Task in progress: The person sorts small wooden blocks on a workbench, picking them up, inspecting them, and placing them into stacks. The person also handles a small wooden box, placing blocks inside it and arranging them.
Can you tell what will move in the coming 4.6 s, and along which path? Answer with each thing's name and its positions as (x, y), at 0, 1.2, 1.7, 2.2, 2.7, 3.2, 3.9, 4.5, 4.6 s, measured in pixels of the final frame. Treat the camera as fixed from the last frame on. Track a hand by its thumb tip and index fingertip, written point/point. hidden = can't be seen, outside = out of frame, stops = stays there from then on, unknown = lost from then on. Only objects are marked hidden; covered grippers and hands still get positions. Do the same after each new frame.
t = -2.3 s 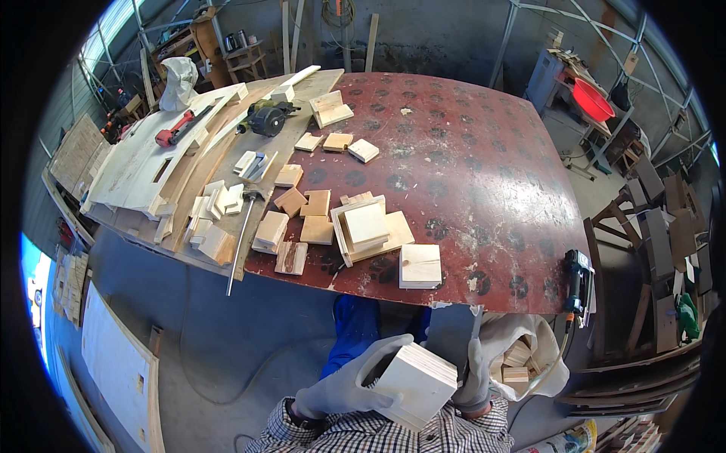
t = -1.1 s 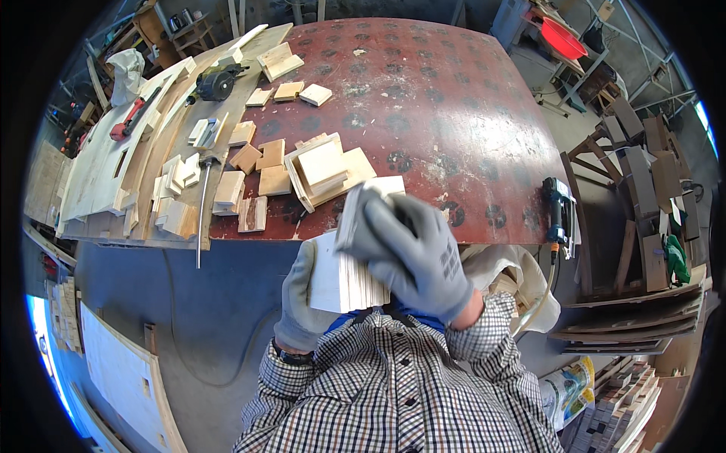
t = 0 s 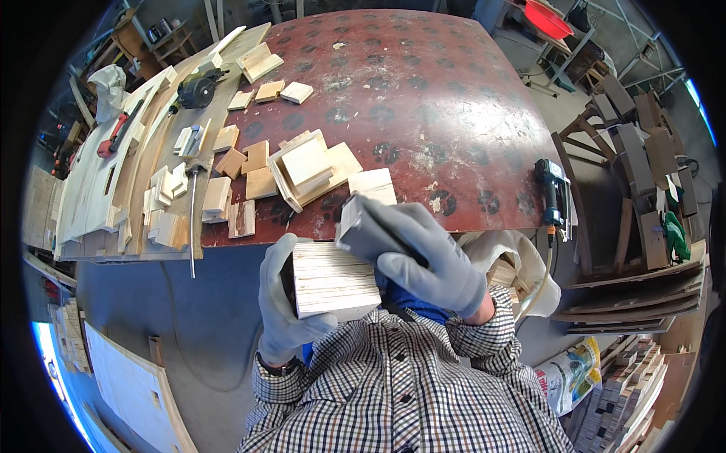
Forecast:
layered plywood cube: (335, 281) (317, 280) (308, 272) (324, 266) (331, 251) (317, 243) (324, 223) (327, 232) (324, 231)
dark gray sanding block: (372, 231) (367, 223) (358, 223) (333, 222) (371, 205) (410, 218) (364, 216) (356, 214) (355, 221)
left hand: (343, 324)/(286, 238) (310, 336)/(259, 239) (272, 301)/(264, 226) (275, 245)/(313, 215) (273, 238)/(318, 212) (272, 237)/(310, 215) (297, 226)/(346, 202) (311, 237)/(351, 219) (310, 237)/(351, 218)
right hand: (385, 265)/(379, 200) (374, 270)/(383, 197) (356, 274)/(376, 204) (349, 279)/(342, 207) (381, 252)/(383, 180) (417, 253)/(416, 188) (364, 259)/(379, 194) (366, 258)/(379, 193) (359, 267)/(369, 204)

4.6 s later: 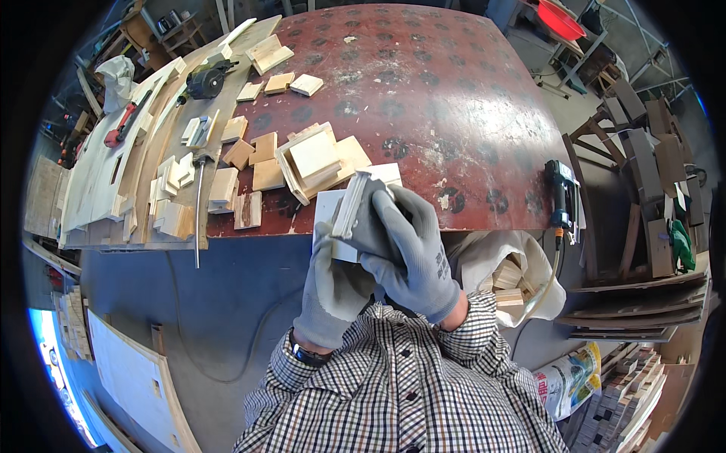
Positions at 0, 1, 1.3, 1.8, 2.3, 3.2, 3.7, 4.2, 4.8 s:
layered plywood cube: (331, 224) (366, 239) (331, 252) (344, 258) (344, 244) (334, 234) (347, 242) (325, 238) (380, 228)
dark gray sanding block: (363, 215) (419, 215) (380, 242) (386, 218) (418, 198) (371, 201) (376, 198) (451, 183) (428, 202)
left hand: (317, 230)/(358, 212) (357, 265)/(332, 223) (325, 253)/(323, 212) (302, 242)/(350, 222) (290, 234)/(343, 218) (294, 227)/(347, 208) (309, 232)/(358, 217) (278, 236)/(324, 208) (382, 262)/(331, 213)
right hand: (365, 262)/(377, 198) (422, 223)/(431, 180) (383, 298)/(401, 223) (390, 264)/(396, 188) (419, 224)/(436, 176) (368, 248)/(395, 183) (378, 237)/(392, 185) (455, 185)/(467, 156) (413, 251)/(441, 208)

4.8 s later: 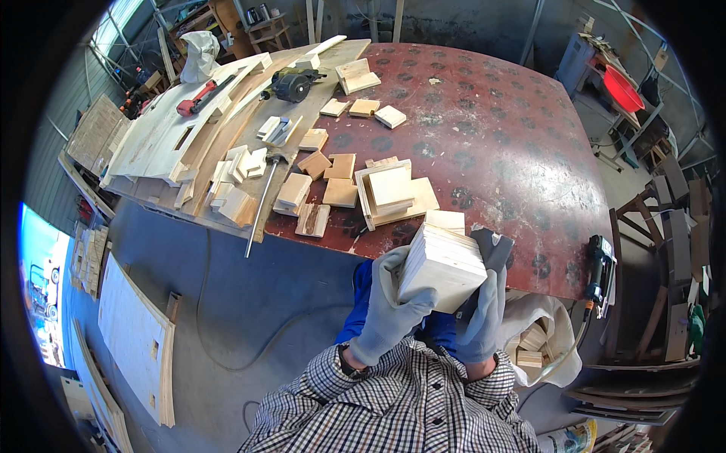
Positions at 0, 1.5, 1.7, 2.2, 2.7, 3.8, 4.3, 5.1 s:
layered plywood cube: (442, 268) (385, 280) (382, 282) (384, 265) (384, 259) (438, 272) (549, 219) (541, 227)
dark gray sanding block: (490, 255) (426, 277) (421, 269) (422, 267) (404, 272) (509, 265) stops
left hand: (438, 298)/(401, 245) (380, 291)/(412, 273) (380, 282)/(413, 269) (380, 272)/(396, 251) (380, 287)/(410, 258) (432, 276)/(418, 250) (386, 274)/(393, 262) (359, 283)/(366, 275)
right hand: (466, 294)/(498, 262) (418, 326)/(442, 266) (416, 314)/(433, 255) (414, 304)/(422, 260) (407, 300)/(401, 273) (449, 297)/(478, 248) (544, 228)/(570, 202) (448, 259)/(466, 205)

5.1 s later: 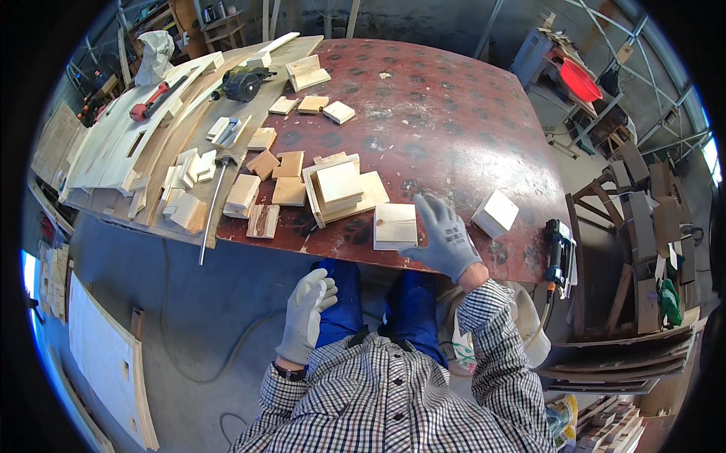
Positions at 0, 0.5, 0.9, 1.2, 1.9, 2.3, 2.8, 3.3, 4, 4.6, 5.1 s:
plywood cube with a knot: (395, 226) (408, 216) (543, 247) (537, 248) stops
stack of pale plywood squares: (339, 186) (339, 186) (339, 186) (339, 186) (339, 186) (339, 186) (343, 189) (356, 200) (473, 173) (451, 171) (451, 171)
open wooden corner box: (347, 194) (347, 194) (347, 194) (347, 194) (347, 194) (347, 194) (347, 194) (341, 189) (373, 214) (360, 208) (357, 208)
left hand: (315, 282)/(322, 273) (262, 303)/(270, 292) (288, 283)/(298, 273) (295, 279)/(305, 268) (199, 231)/(163, 222) (318, 225)/(282, 196) (339, 220)/(319, 193) (338, 224)/(318, 200) (342, 219)/(336, 201) (221, 213)/(187, 198) (207, 220)/(181, 206)
right hand: (404, 252)/(420, 197) (402, 240)/(428, 186) (534, 248)/(572, 241) (532, 240)/(558, 233) (466, 258)/(482, 227) (433, 244)/(453, 216) (355, 196)/(358, 196) (368, 206)/(375, 209) (486, 167)/(507, 155) (382, 234)/(386, 212) (378, 238)/(385, 214)

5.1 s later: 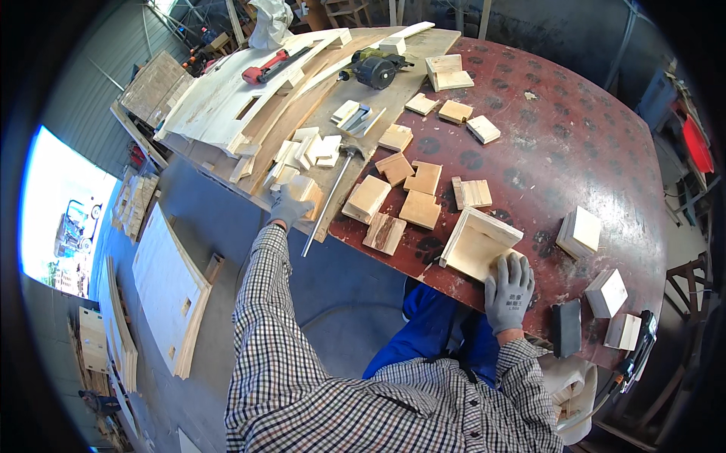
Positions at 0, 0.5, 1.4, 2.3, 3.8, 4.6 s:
bunch of tan plywood squares: (303, 194) (303, 193) (410, 290) (368, 317) (438, 313) (417, 306)
tan plywood square: hidden hidden hidden (483, 251) (470, 257) (470, 257)
thick tan plywood square: hidden hidden hidden hidden (464, 316) (507, 269)
left hand: (312, 207)/(285, 184) (317, 206)/(283, 180) (421, 318)/(398, 267) (348, 330)/(375, 301) (436, 330)/(438, 292) (423, 327)/(407, 281)
right hand: (490, 280)/(504, 258) (489, 281)/(502, 259) (443, 340)/(475, 274) (479, 260)/(488, 247) (446, 337)/(466, 299) (506, 273)/(518, 260)

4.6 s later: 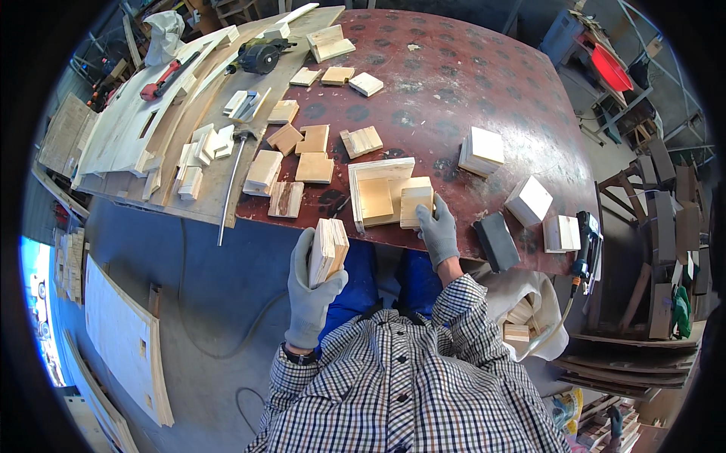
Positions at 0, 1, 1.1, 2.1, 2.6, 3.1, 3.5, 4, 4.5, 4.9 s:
bunch of tan plywood squares: (328, 251) (320, 248) (319, 249) (323, 256) (330, 261) (345, 250) (414, 214) (389, 193) (372, 190) (370, 189)
thick tan plywood square: (416, 202) (415, 217) (415, 217) (415, 217) (415, 217) (415, 217) (415, 217) (415, 217) (415, 211) (415, 206)
notched plywood square: hidden (402, 196) (399, 196) (375, 192) (370, 191) (376, 191) (376, 191) hidden hidden hidden
left hand: (341, 271)/(313, 232) (335, 264)/(287, 233) (335, 265)/(284, 234) (336, 270)/(304, 241) (345, 276)/(314, 244) (357, 270)/(322, 233) (370, 246)/(335, 205) (379, 215)/(346, 183) (380, 215)/(351, 187) (379, 216)/(346, 184)
right hand: (417, 205)/(427, 192) (417, 187)/(414, 177) (414, 183)/(410, 173) (390, 218)/(392, 176) (385, 215)/(386, 173) (377, 246)/(384, 217) (424, 216)/(431, 203) (399, 184)/(405, 169) (383, 211)/(395, 179) (384, 216)/(390, 179)

